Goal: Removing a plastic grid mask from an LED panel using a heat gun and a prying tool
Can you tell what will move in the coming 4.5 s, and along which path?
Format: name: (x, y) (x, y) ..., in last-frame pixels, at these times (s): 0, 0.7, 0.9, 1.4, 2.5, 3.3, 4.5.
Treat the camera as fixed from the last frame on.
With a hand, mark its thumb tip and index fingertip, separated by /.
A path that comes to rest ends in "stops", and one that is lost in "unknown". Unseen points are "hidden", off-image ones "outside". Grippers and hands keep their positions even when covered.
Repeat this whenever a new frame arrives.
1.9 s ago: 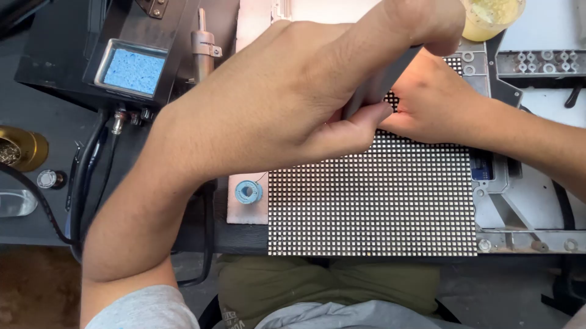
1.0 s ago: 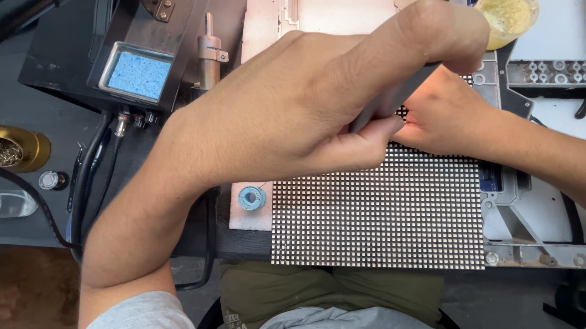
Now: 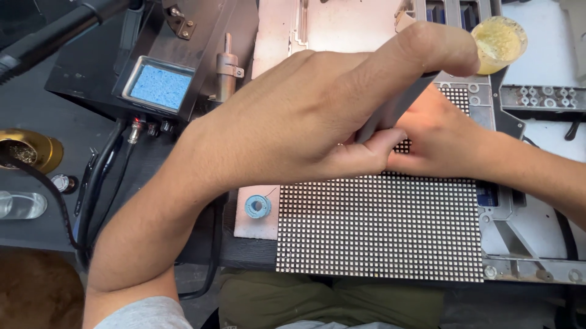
gray electric screwdriver: (396, 106) (353, 78) (338, 75) (321, 57) outside outside (66, 210)
small black flashlight: hidden hidden hidden hidden hidden (105, 223) (166, 197)
left hand: (387, 131)/(463, 67) (340, 108)/(403, 33) (337, 118)/(373, 43) (322, 88)/(347, 26) (265, 45)/outside (110, 159)/(96, 127) (96, 212)/(68, 198)
right hand: (373, 152)/(376, 137) (346, 167)/(350, 156) (344, 161)/(355, 155) (344, 158)/(350, 151) (443, 119)/(450, 114) (333, 186)/(339, 183) (211, 201)/(194, 209)

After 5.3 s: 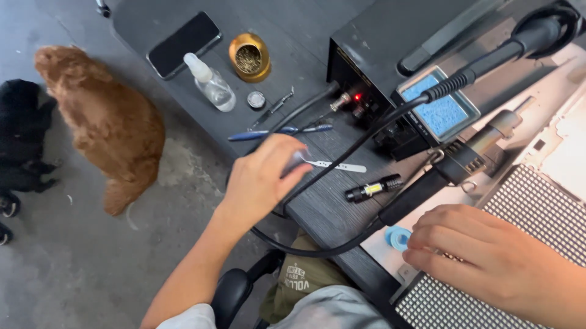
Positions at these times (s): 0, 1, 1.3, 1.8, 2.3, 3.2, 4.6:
gray electric screwdriver: (291, 163) (282, 158) (244, 166) (276, 310) outside (263, 205) outside
soldering iron stand with blue sponge and iron: (469, 84) (469, 84) (469, 84) (469, 84) (480, 90) (304, 218) (310, 183)
silver perforated tweezers: (337, 165) (313, 139) stops
small black flashlight: (374, 189) (308, 154) (303, 151) stops
left hand: (310, 166)/(302, 150) (295, 171)/(283, 158) (266, 164)/(262, 165) (340, 277)/(325, 252) outside/(580, 14) (323, 227)/(302, 199) outside
right hand: (429, 267)/(410, 258) outside/(464, 319) (519, 268)/(498, 260) (521, 201)/(520, 189) (488, 244)/(484, 234) (547, 269)/(549, 249) (582, 291)/(584, 261)

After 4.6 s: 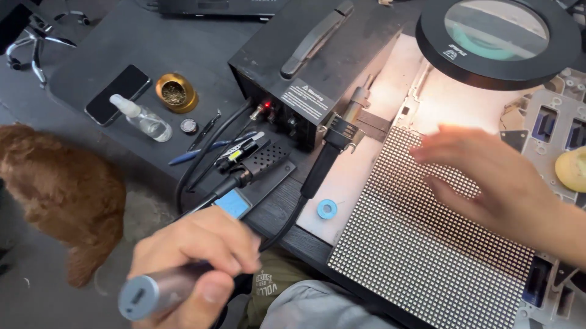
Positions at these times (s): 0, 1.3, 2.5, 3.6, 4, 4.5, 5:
gray electric screwdriver: (169, 288) (402, 93) (463, 85) (451, 90) (451, 89) (447, 86) (490, 122)
left hand: (223, 276)/(235, 271) (419, 99)/(394, 48) (453, 96)/(491, 49) (442, 103)/(475, 69) (444, 104)/(470, 67) (445, 103)/(460, 61) (484, 151)/(491, 86)
right hand: (429, 183)/(416, 158) (450, 189)/(450, 157) (450, 190)/(450, 155) (449, 190)/(450, 155) (449, 190)/(450, 155) (450, 189)/(449, 154) (453, 199)/(455, 163)

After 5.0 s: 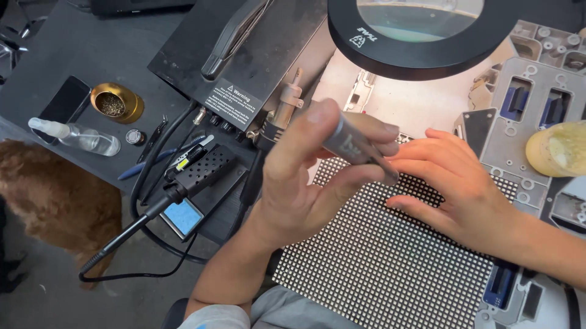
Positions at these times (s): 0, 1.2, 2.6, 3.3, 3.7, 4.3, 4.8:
gray electric screwdriver: (357, 148) outside (343, 79) (342, 76) (344, 75) (342, 71) (347, 74)
black ring magnifier lamp: (423, 13) (423, 13) (423, 13) outside (442, 3) stops
left hand: (373, 175)/(326, 112) outside (357, 83)/(344, 38) (360, 89)/(340, 40) (359, 82)/(338, 27) (354, 79)/(341, 29) (360, 80)/(352, 33)
right hand: (390, 207)/(390, 167) (258, 68)/(251, 74) (382, 174)/(382, 132) (425, 75)/(425, 52) (439, 84)/(456, 56) (382, 185)/(378, 156) (386, 184)/(381, 155)

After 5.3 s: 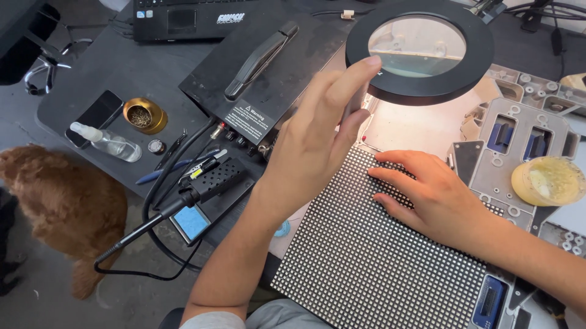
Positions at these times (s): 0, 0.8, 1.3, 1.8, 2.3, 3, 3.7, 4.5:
gray electric screwdriver: (355, 101) (360, 93) (355, 92) (351, 95) (344, 94) (318, 102) (190, 120) (117, 122)
left hand: (357, 111)/(369, 67) (359, 106)/(372, 60) (353, 105)/(356, 57) (351, 108)/(349, 63) (346, 107)/(343, 64) (325, 107)/(294, 59) (211, 124)/(101, 127) (133, 124)/(29, 148)
right hand: (375, 198)/(372, 173) (376, 199)/(369, 174) (376, 198)/(371, 174) (374, 199)/(370, 173) (375, 200)/(371, 174) (377, 194)/(372, 168) (342, 149)/(345, 146) (264, 106)/(274, 102)

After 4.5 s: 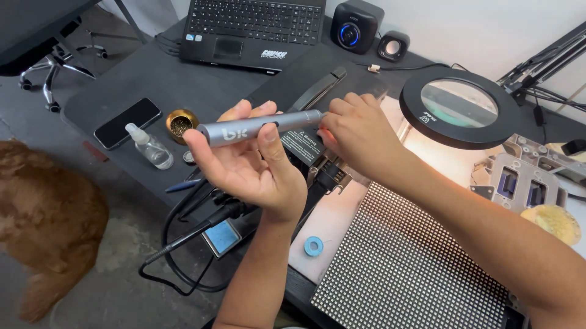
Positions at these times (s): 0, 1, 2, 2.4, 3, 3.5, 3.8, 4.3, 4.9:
gray electric screwdriver: (259, 127) (416, 178) (414, 152) (419, 158) (413, 164) (410, 165) (411, 164) (412, 166) (419, 177)
left hand: (263, 131)/(191, 138) (430, 187)/(416, 175) (406, 163)/(399, 144) (413, 165)/(413, 142) (417, 174)/(409, 138) (418, 172)/(416, 149) (420, 174)/(419, 149) (420, 175)/(420, 151) (430, 186)/(430, 159)
right hand: (321, 132)/(331, 130) (419, 219)/(419, 189) (447, 200)/(436, 198) (444, 203)/(438, 201) (451, 193)/(443, 189) (447, 196)/(441, 195) stops

